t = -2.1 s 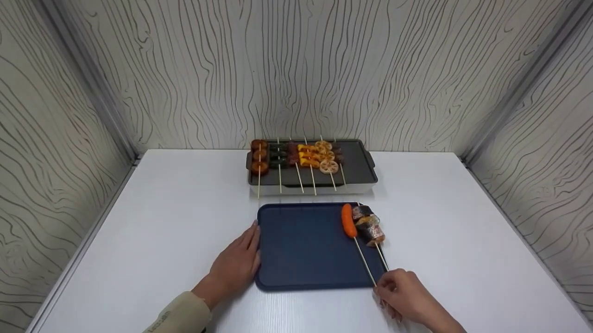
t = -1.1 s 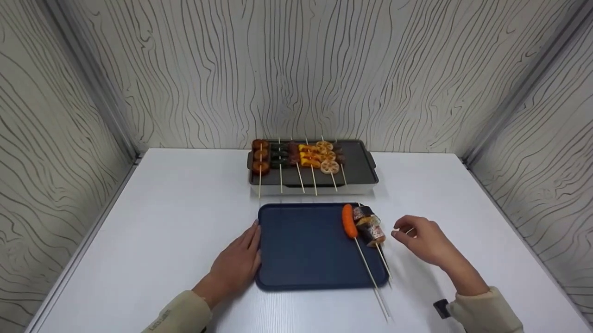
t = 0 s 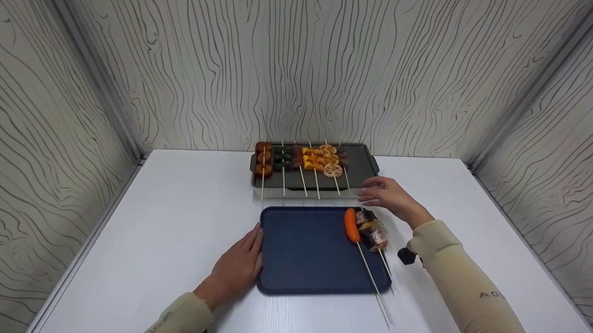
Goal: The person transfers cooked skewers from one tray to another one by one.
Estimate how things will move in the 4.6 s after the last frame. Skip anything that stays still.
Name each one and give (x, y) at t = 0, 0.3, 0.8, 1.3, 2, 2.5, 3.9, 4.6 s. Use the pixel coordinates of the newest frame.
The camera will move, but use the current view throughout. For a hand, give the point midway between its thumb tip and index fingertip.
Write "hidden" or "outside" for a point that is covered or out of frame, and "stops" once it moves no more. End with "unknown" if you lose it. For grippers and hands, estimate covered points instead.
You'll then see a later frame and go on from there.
brown meat skewer: (343, 160) (343, 160) (346, 160) (357, 158) (374, 156) (385, 157) (364, 220) (348, 232)
right hand: (370, 195) (359, 194) (360, 192) (370, 194) (386, 201) (400, 211) (393, 282) (371, 292)

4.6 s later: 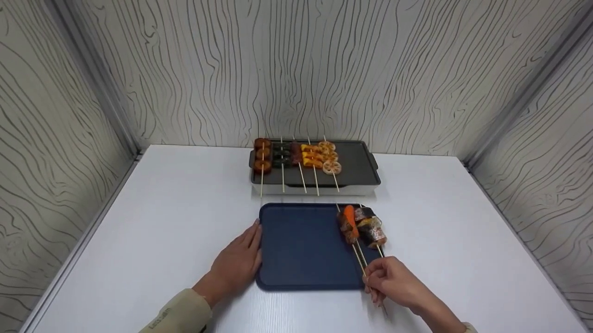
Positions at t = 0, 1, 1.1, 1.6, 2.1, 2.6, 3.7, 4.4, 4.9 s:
right hand: (369, 288) (359, 290) (359, 290) (359, 289) (362, 281) (373, 266) (389, 225) (369, 195) (353, 191)

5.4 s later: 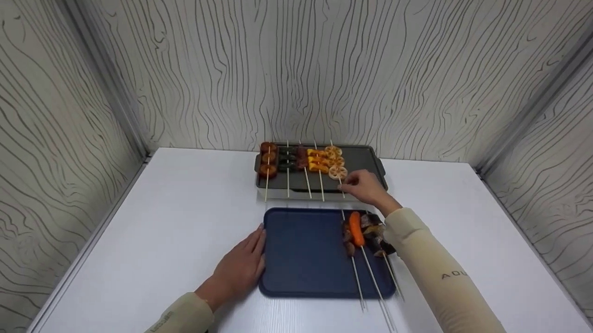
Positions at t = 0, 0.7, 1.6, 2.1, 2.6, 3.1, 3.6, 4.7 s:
lotus root skewer: (335, 162) (354, 161) (379, 160) (381, 173) (369, 207) (352, 230) (338, 235) (335, 238)
right hand: (349, 195) (375, 193) (396, 199) (397, 217) (389, 251) (372, 276) (352, 280) (358, 267)

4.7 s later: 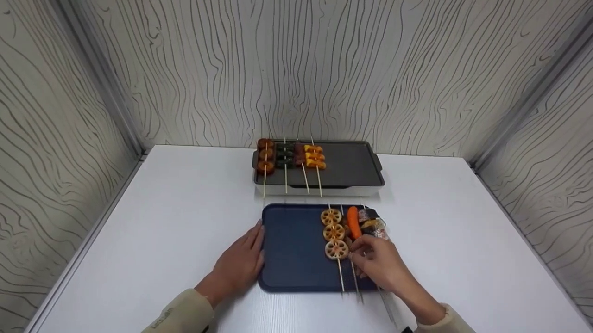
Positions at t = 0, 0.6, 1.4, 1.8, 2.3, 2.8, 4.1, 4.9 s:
left hand: (271, 248) (271, 248) (272, 248) (272, 248) (287, 235) (319, 219) (332, 201) (337, 211)
right hand: (356, 260) (388, 246) (392, 268) stops

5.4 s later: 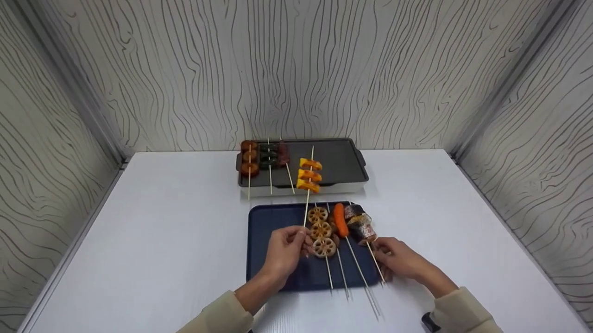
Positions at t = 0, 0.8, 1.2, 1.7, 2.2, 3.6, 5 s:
yellow pieces skewer with red sauce: (309, 176) (311, 212) (300, 219) (300, 226) (302, 227) (305, 230) (305, 230)
left hand: (317, 239) (314, 279) (306, 285) (315, 291) (315, 279) (320, 270) (300, 181)

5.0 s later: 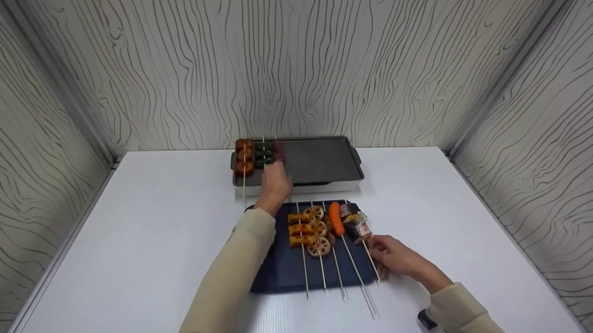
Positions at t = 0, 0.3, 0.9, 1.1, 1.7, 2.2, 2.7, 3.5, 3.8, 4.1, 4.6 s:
dark red meat skewer: (279, 152) (279, 151) (287, 140) (293, 136) (303, 148) (300, 173) (302, 209) (280, 226) stops
left hand: (295, 179) (293, 184) (298, 180) (302, 178) (312, 194) (308, 224) (308, 261) (291, 270) (293, 268) stops

